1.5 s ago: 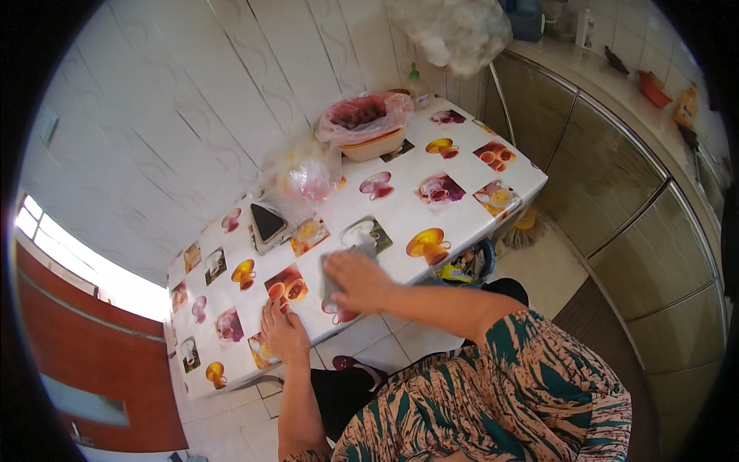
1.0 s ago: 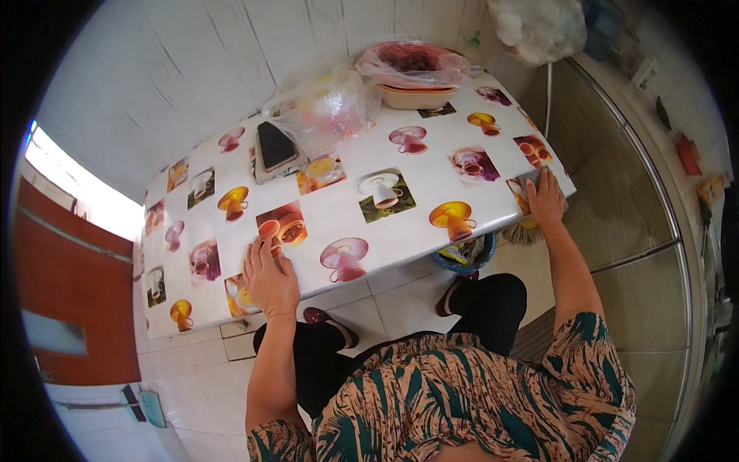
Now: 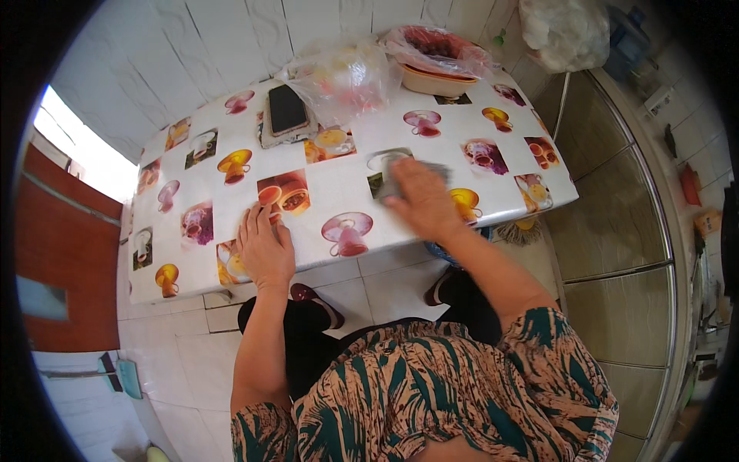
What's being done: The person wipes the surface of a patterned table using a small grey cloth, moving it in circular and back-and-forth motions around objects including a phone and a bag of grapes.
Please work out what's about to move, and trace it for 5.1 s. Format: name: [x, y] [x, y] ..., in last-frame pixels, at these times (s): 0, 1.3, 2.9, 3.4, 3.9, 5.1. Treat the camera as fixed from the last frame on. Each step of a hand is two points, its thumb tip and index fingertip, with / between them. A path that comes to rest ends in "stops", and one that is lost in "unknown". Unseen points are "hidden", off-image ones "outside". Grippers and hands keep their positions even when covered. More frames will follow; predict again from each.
small grey cloth: [412, 181] [298, 222] [192, 243] [286, 226] [162, 266] [227, 110]
left hand: [277, 226]/[266, 206] [269, 224]/[268, 204] [214, 242]/[192, 227] [316, 240]/[299, 213] [179, 265]/[162, 252] [241, 112]/[234, 99]
right hand: [391, 201]/[396, 163] [330, 206]/[328, 167] [385, 189]/[404, 153] [393, 187]/[406, 152] [398, 188]/[410, 153] [407, 210]/[417, 165]

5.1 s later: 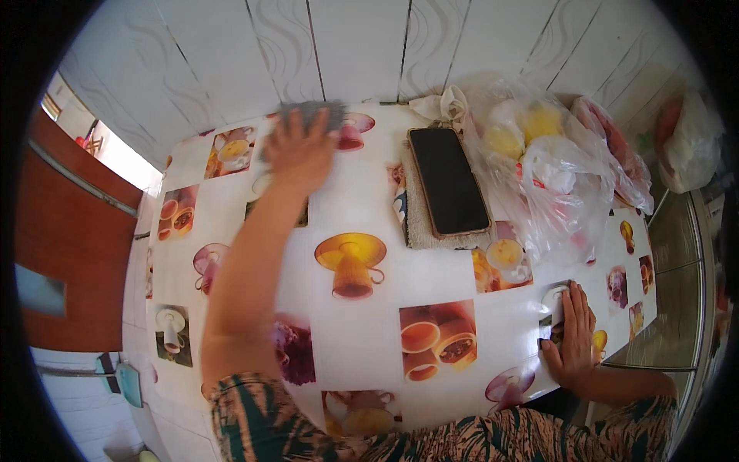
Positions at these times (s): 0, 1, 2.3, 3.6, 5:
small grey cloth: [307, 127] [497, 276] [165, 220] [237, 340] [480, 352]
left hand: [332, 137]/[319, 112] [511, 307]/[516, 270] [182, 218]/[163, 207] [275, 341]/[235, 315] [503, 373]/[497, 339]
right hand: [546, 342]/[569, 294] [530, 317]/[557, 276] [545, 331]/[567, 286] unknown

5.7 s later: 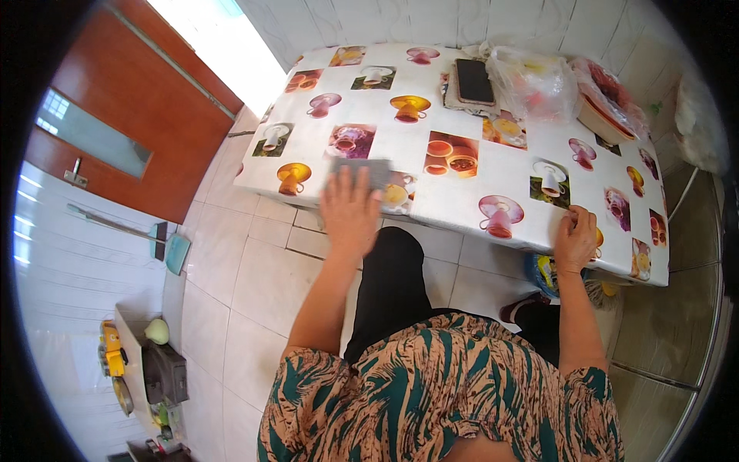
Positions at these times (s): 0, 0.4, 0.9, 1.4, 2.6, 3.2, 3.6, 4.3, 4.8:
small grey cloth: [359, 181] [428, 151] [271, 156] [454, 180] [603, 212] [486, 201] [606, 235] [458, 185] [608, 191]
left hand: [377, 195]/[362, 170] [448, 172]/[444, 143] [286, 162]/[271, 150] [477, 207]/[470, 169] [399, 164]/[388, 147] [401, 164]/[390, 147] [397, 165]/[385, 148] [398, 169]/[391, 151] [398, 168]/[392, 150]
right hand: [571, 215]/[573, 208] [574, 217]/[576, 209] [571, 218]/[573, 210] [558, 213]/[565, 207] [584, 213]/[599, 197] [456, 225]/[471, 190] [587, 243]/[599, 222] [426, 213]/[433, 174] [589, 192]/[601, 175]

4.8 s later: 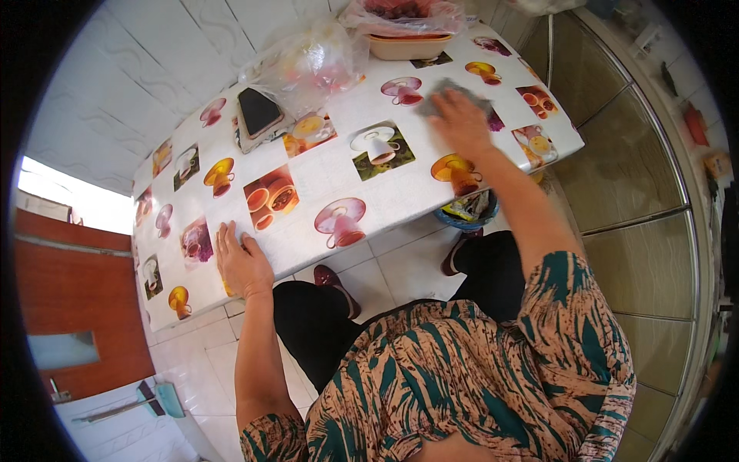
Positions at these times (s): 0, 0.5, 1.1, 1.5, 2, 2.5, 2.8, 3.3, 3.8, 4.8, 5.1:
small grey cloth: [451, 105] [435, 146] [513, 138] [392, 178] [338, 143] [511, 128] [449, 168] [469, 158] [474, 157] stops
right hand: [432, 120]/[436, 95] [403, 182]/[412, 142] [493, 149]/[500, 126] [363, 225]/[366, 182] [315, 173]/[311, 143] [487, 134]/[498, 112] [419, 195]/[430, 160] [453, 182]/[459, 151] [457, 175]/[466, 147] [464, 178]/[468, 147] [445, 182]/[467, 144]

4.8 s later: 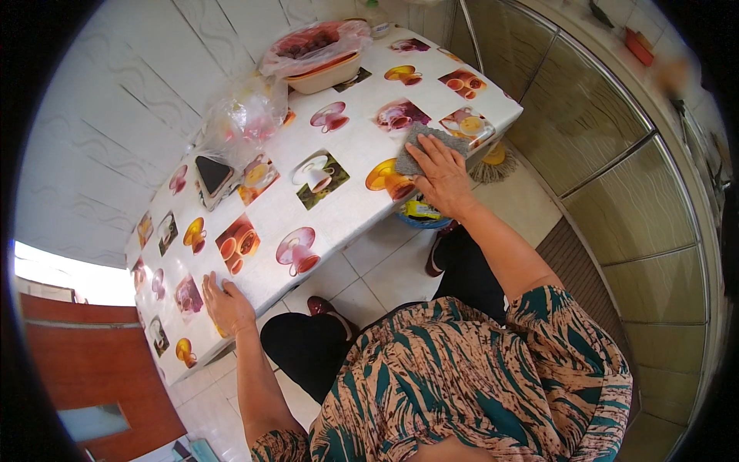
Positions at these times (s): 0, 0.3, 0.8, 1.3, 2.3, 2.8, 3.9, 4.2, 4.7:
small grey cloth: [431, 154] [432, 153] [432, 153] [424, 141] [310, 224] [302, 231] [182, 347] [208, 304] [292, 194]
right hand: [417, 178]/[412, 147] [399, 188]/[411, 145] [396, 190]/[413, 141] [391, 164]/[402, 129] [288, 268]/[285, 226] [378, 154]/[386, 132] [381, 155]/[390, 133] stops

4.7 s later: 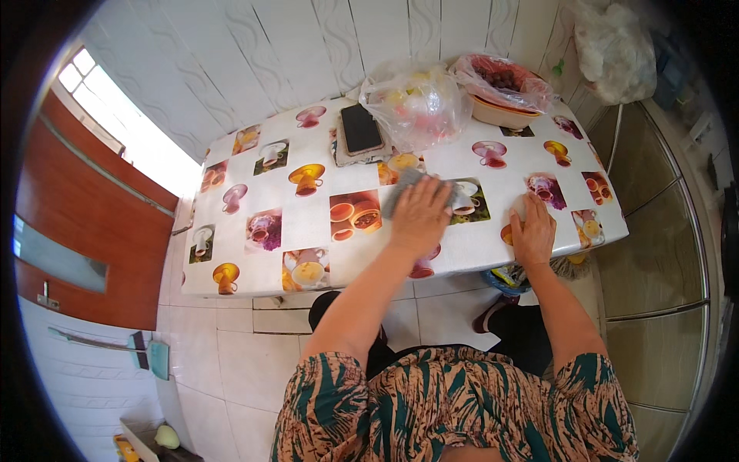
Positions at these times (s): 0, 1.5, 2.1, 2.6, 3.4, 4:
small grey cloth: [417, 195] [239, 269] [226, 225] [374, 204] [422, 199] [597, 227]
left hand: [443, 209]/[439, 181] [258, 262]/[239, 244] [247, 208]/[227, 201] [415, 212]/[397, 182] [372, 218]/[366, 200] [388, 219]/[370, 200]
right hand: [514, 212]/[528, 196] [521, 211]/[531, 194] [517, 215]/[529, 198] [510, 210]/[526, 194] [397, 237]/[401, 205] [568, 221]/[585, 207]

